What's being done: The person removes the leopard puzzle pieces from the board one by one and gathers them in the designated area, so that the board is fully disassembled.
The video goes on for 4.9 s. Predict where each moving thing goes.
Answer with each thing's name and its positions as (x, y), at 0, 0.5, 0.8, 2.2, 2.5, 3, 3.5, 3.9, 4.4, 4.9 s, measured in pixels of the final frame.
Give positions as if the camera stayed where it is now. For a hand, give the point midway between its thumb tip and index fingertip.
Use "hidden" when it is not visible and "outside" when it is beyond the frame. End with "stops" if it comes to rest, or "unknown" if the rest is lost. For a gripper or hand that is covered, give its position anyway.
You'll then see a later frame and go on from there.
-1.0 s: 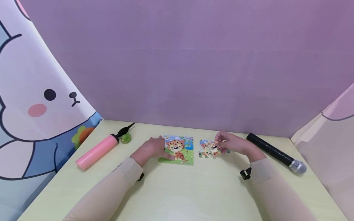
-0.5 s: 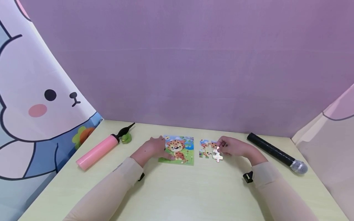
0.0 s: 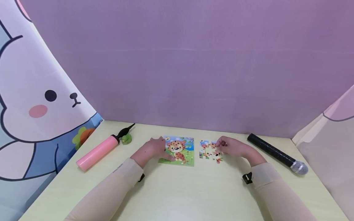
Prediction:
green and blue edge puzzle piece: (189, 150) (189, 150) (189, 150) (188, 151) (188, 150) (188, 150) (188, 150) (187, 150) (201, 141) (227, 151)
right hand: (216, 148) (206, 138) (194, 138) (182, 150) (183, 149) (183, 149) (183, 147) (185, 146) (200, 136) (223, 147)

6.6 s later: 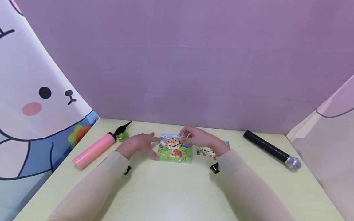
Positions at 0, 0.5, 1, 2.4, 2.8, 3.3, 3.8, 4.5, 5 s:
green grass corner puzzle piece: (163, 156) (163, 156) (163, 156) (163, 154) (163, 154) (163, 151) (173, 139) (199, 159) (201, 163)
right hand: (180, 138) (166, 141) (165, 147) (165, 152) (164, 151) (165, 146) (176, 135) (200, 153) (201, 158)

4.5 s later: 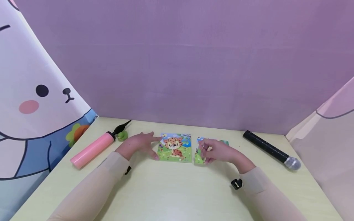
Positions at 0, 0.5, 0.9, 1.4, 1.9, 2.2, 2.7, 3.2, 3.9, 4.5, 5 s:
leopard legs puzzle piece: (174, 156) (174, 156) (174, 156) (174, 156) (174, 156) (174, 156) (174, 156) (174, 154) (174, 154) (174, 152) (184, 139)
right hand: (200, 153) (201, 158) (201, 156) (188, 141) (173, 143) (173, 148) (173, 155) (171, 155) (171, 152) (173, 147) (183, 135)

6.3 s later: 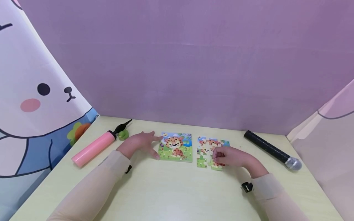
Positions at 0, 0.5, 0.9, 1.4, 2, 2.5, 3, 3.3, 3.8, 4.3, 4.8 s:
green grass corner puzzle piece: (187, 157) (187, 157) (187, 157) (187, 157) (187, 157) (187, 156) (187, 153) (186, 152) (194, 147) (219, 150) (231, 164)
right hand: (214, 161) (213, 160) (214, 154) (196, 141) (181, 147) (181, 154) (181, 154) (181, 154) (190, 147) (218, 152) (228, 164)

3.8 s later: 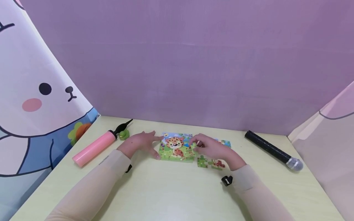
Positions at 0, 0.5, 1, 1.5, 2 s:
green grass corner puzzle piece: (194, 147) (219, 150) (232, 164) (230, 165) hidden
right hand: (190, 147) (218, 152) (229, 164) (227, 164) unknown

